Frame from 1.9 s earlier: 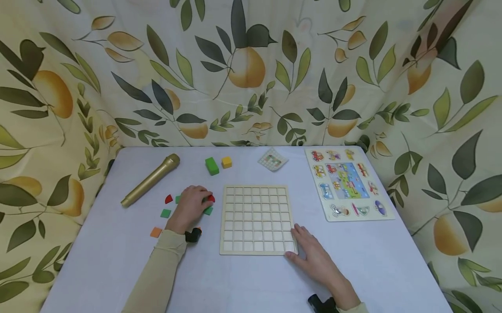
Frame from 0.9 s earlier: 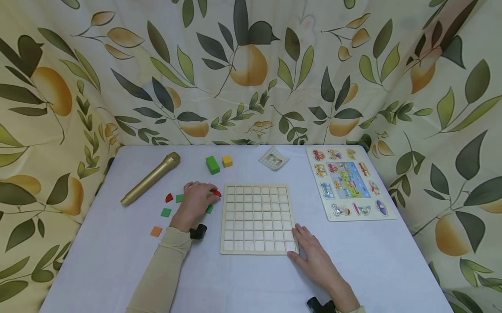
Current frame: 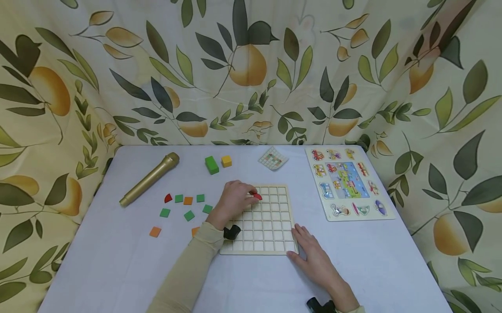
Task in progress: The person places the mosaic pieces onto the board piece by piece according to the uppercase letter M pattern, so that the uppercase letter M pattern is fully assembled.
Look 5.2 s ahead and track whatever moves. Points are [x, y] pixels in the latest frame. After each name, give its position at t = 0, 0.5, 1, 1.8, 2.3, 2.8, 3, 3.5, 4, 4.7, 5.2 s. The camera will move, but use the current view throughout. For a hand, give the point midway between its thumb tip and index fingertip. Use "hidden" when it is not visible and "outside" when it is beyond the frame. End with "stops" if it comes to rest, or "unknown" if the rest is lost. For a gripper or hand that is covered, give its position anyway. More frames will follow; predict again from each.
red quarter-circle mosaic tile: [257, 197] [270, 201] [275, 205] stops
left hand: [266, 197] [279, 202] [285, 207] [285, 208] [284, 206] [262, 195] [249, 191] [221, 190] [213, 195] [210, 199] [213, 195]

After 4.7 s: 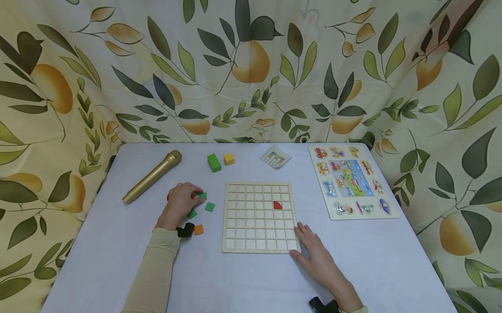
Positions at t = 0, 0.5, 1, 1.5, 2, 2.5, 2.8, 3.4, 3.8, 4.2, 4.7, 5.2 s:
green square mosaic tile: [202, 196] [204, 192] [221, 189] [239, 189] [252, 192] [261, 197] [264, 200] [268, 203] stops
left hand: [213, 197] [215, 193] [231, 190] [249, 190] [263, 193] [272, 199] [274, 200] [278, 204] [279, 206] [279, 206] [278, 205] [263, 199]

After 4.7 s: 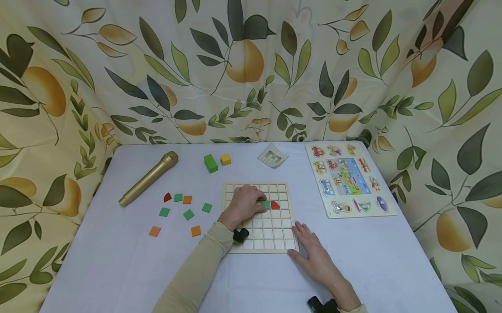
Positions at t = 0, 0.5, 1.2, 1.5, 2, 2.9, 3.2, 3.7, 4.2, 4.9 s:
orange square mosaic tile: [187, 199] [187, 199] [187, 199] [187, 199] [187, 198] [187, 198] [190, 193] [205, 189] [226, 191] [249, 199]
left hand: [275, 205] [261, 199] [215, 190] [204, 194] [200, 198] [198, 198] [202, 194] [217, 190] [237, 192] [260, 200]

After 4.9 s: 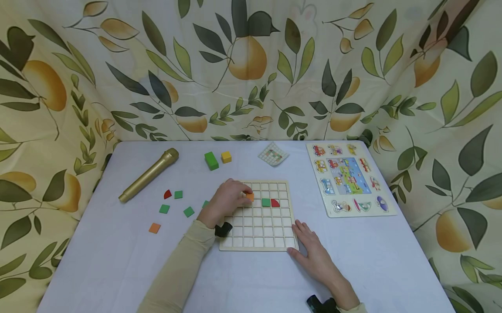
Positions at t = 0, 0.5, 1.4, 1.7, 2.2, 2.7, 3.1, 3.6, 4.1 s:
left hand: [261, 198] [267, 202] [267, 204] [267, 203] [245, 195] [209, 190] [195, 192] [187, 194] [187, 195]

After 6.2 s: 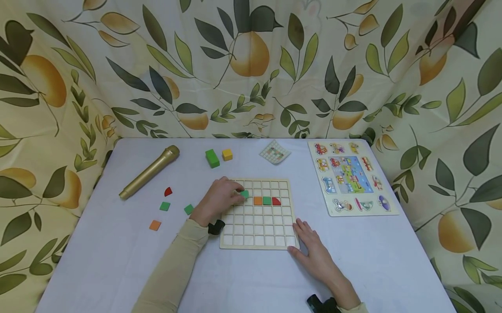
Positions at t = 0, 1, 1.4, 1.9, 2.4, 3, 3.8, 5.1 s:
red quarter-circle mosaic tile: [168, 192] [168, 192] [168, 192] [168, 192] [168, 191] [168, 190] [170, 187] [226, 187]
left hand: [254, 196] [257, 201] [250, 196] [219, 187] [194, 185] [180, 192] [181, 190] [238, 189]

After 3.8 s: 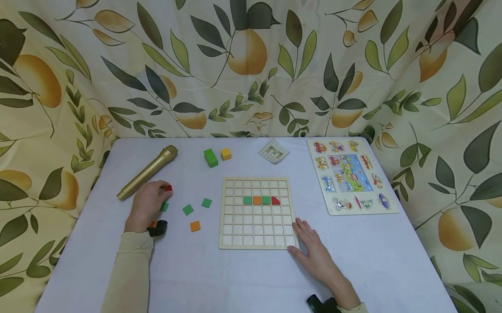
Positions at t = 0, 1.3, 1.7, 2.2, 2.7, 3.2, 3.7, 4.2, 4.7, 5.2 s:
red quarter-circle mosaic tile: [168, 188] [224, 187] [235, 193] [239, 197] stops
green square mosaic tile: [206, 203] [206, 203] [206, 203] [206, 203] [206, 203] [206, 203] [206, 203] [206, 203] [207, 202] [215, 197]
left hand: [180, 190] [237, 189] [247, 196] [251, 200] [251, 201] [245, 197] [219, 191] [212, 201] [216, 202] [224, 198]

